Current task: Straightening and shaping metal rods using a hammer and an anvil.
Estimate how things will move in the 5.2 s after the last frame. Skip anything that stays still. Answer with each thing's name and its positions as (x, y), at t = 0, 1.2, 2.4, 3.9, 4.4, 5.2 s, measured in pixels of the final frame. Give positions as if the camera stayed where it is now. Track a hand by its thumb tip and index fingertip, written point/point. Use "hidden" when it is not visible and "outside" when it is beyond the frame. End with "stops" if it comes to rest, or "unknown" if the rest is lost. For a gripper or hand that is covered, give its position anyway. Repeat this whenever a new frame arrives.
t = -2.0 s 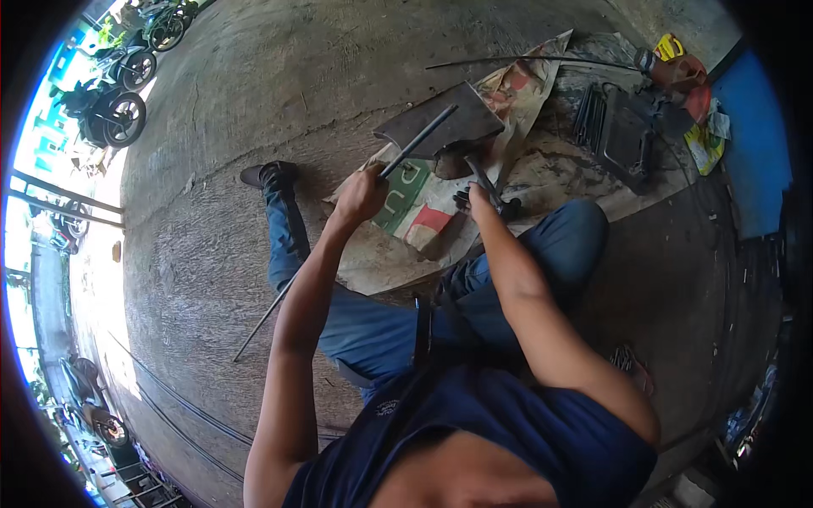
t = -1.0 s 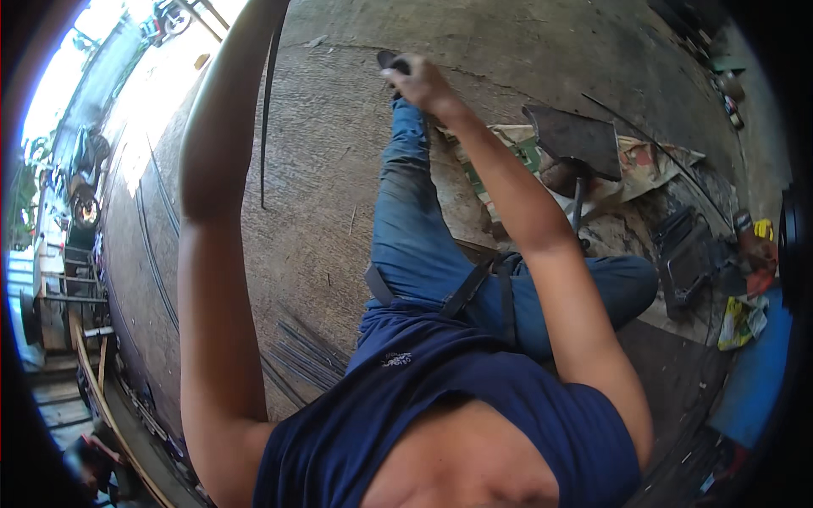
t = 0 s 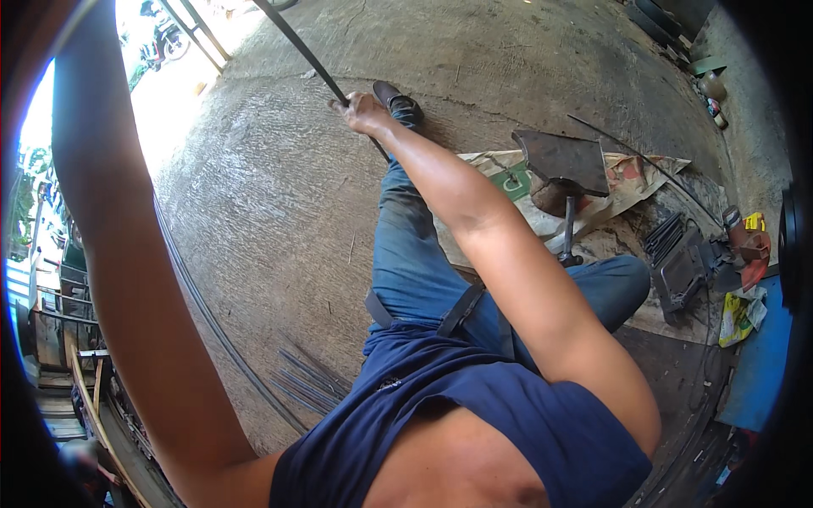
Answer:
long thin metal rod: (305, 53) (378, 192) (389, 200) (425, 187) (436, 188) (451, 191)
ball-peen hammer with steel handle: (569, 235) (569, 235) (569, 235) (554, 245) (627, 235) (589, 181)
right hand: (331, 113)/(341, 102) (425, 187)/(440, 175) (511, 185)/(517, 172) (560, 247)/(554, 244) (631, 229)/(626, 231) (588, 162)/(585, 185)

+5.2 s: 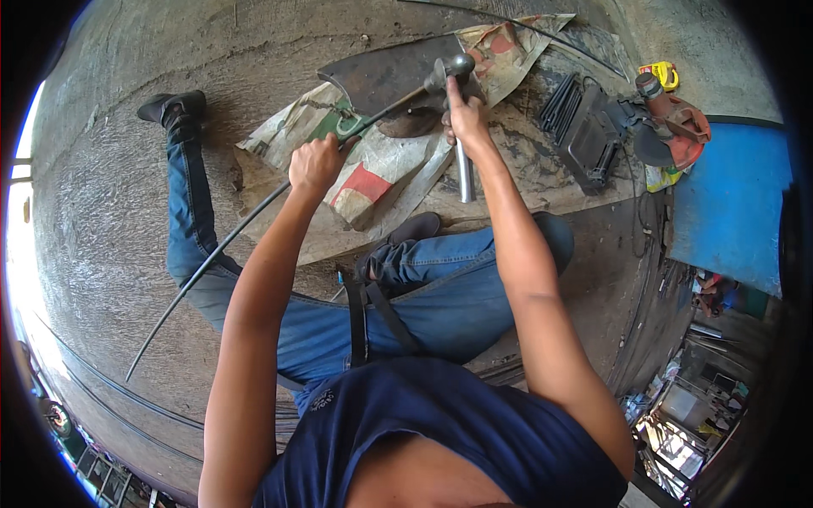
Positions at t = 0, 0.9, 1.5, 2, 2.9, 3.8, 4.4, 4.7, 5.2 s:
long thin metal rod: (273, 196) (273, 195) (272, 196) (279, 194) (269, 195) (271, 196) (270, 193) (257, 205) (259, 205)
ball-peen hammer with steel handle: (459, 121) (462, 119) (469, 117) (505, 103) (467, 127) (520, 73) (465, 133) (464, 121) (529, 96)
right hand: (449, 77)/(451, 106) (460, 80)/(454, 112) (467, 77)/(458, 106) (527, 48)/(497, 77) (471, 84)/(460, 110) (576, 20)/(539, 40) (478, 93)/(462, 114) (461, 82)/(455, 111) (567, 32)/(531, 61)

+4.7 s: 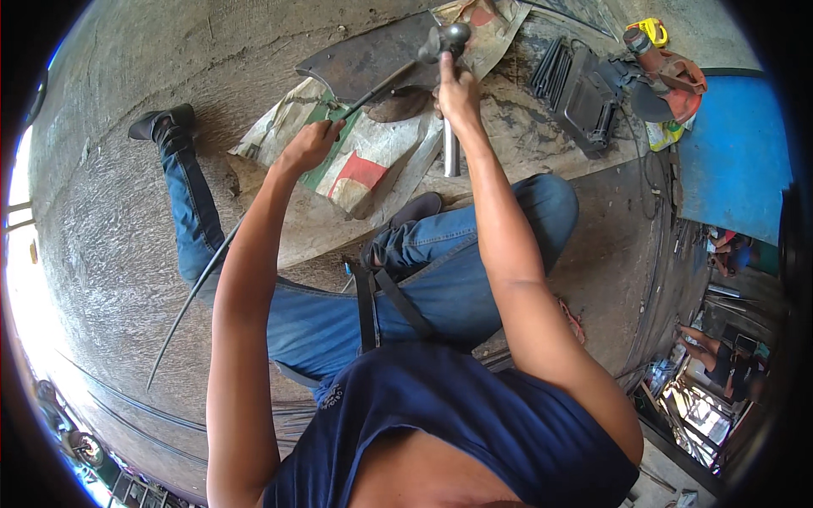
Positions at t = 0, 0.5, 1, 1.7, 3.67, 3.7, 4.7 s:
ball-peen hammer with steel handle: (448, 93) (509, 52) (448, 98) (441, 88) (470, 83) (477, 71) (435, 103)
left hand: (342, 123)/(328, 140) (343, 125)/(330, 139) (339, 125)/(323, 130) (340, 117)/(326, 126) (318, 137)/(318, 136) (318, 137)/(318, 136) (330, 127)/(323, 121)
right hand: (441, 56)/(440, 85) outside/(504, 19) (438, 60)/(437, 93) (433, 53)/(434, 83) (471, 42)/(455, 71) (485, 27)/(466, 58) (425, 62)/(429, 88)

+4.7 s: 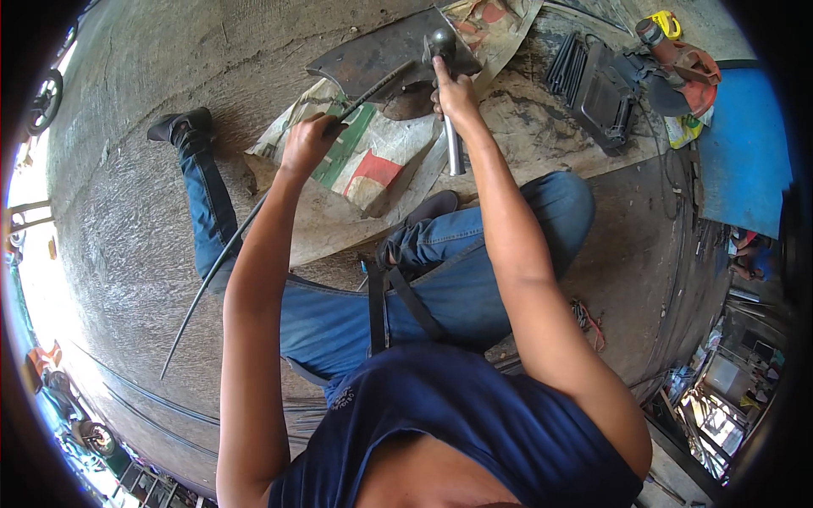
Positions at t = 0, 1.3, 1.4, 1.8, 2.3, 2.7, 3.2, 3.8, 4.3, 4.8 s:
long thin metal rod: (262, 202) (266, 199) (269, 199) (270, 191) (271, 195) (268, 199) (259, 201) (262, 207) (277, 193) (278, 188)
ball-peen hammer with steel handle: (447, 99) (452, 84) (478, 55) (453, 92) (446, 101) (437, 97) (484, 50) (449, 97) (441, 97) (435, 95)
left hand: (343, 125)/(337, 120) (340, 135)/(333, 130) (342, 138)/(334, 130) (340, 132)/(334, 125) (338, 126)/(327, 129) (341, 129)/(328, 140) (343, 128)/(329, 148) (335, 133)/(324, 146) (331, 127)/(324, 143) (326, 126)/(320, 139)
right hand: (435, 58)/(441, 85) (450, 41)/(443, 73) (482, 5)/(465, 43) (438, 54)/(447, 83) (439, 57)/(439, 89) (423, 55)/(430, 86) outside/(469, 26) (445, 52)/(442, 81) (428, 56)/(436, 84) (420, 46)/(429, 76)

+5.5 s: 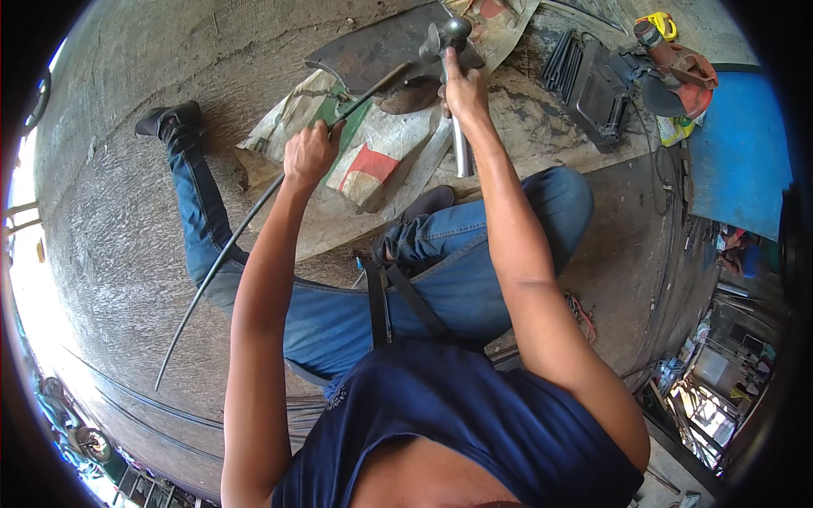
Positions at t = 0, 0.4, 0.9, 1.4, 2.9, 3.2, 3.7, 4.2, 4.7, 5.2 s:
long thin metal rod: (267, 194) (268, 195) (264, 193) (257, 208) (273, 185) (276, 189) (278, 188) (273, 187) (267, 201) (273, 194)
ball-peen hammer with steel handle: (456, 91) (446, 92) (433, 99) (449, 98) (459, 99) (453, 94) (480, 74) (446, 101) (463, 98) (454, 95)
left hand: (342, 124)/(319, 138) (344, 123)/(323, 137) (344, 123)/(323, 135) (345, 128)/(331, 148) (344, 117)/(326, 131) (348, 122)/(332, 132) (348, 124)/(332, 135) (334, 126)/(320, 136) (350, 131)/(340, 147) (346, 128)/(331, 134)
right hand: (445, 49)/(441, 89) (440, 48)/(437, 82) (429, 57)/(440, 82) (449, 56)/(442, 85) (454, 57)/(447, 91) (443, 55)/(444, 88) (495, 33)/(472, 65) (435, 59)/(441, 86) (464, 55)/(454, 85) (447, 55)/(445, 84)

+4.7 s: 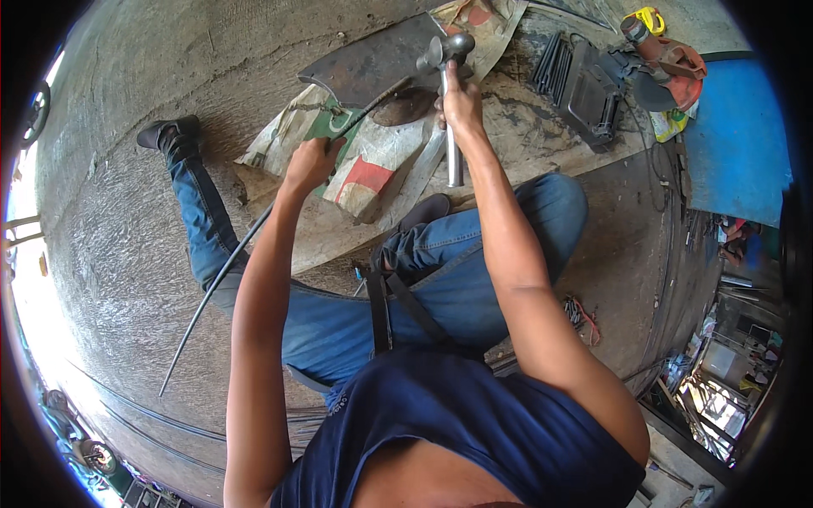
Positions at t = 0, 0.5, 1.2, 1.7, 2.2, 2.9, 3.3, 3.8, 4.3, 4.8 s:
long thin metal rod: (266, 213) (271, 206) (269, 198) (271, 198) (273, 201) (270, 203) (264, 207) (263, 205) (239, 241) (244, 256)
ball-peen hammer with steel handle: (451, 104) (439, 101) (438, 103) (455, 90) (449, 73) (460, 118) (461, 157) (440, 140) (474, 163) (474, 163)
left hand: (345, 142)/(336, 158) (340, 140)/(326, 146) (334, 131)/(319, 141) (331, 136)/(318, 142) (325, 143)/(321, 146) (330, 139)/(318, 145) (330, 137)/(318, 146) (333, 134)/(318, 144) (327, 138)/(315, 145) (306, 184)/(307, 193)
right hand: (451, 62)/(443, 92) (435, 63)/(435, 92) (434, 66)/(432, 95) (440, 55)/(437, 91) (463, 35)/(448, 67) (468, 76)/(453, 101) (463, 138)/(458, 132) (448, 126)/(433, 124) (410, 111)/(404, 113) (383, 90)/(369, 84)

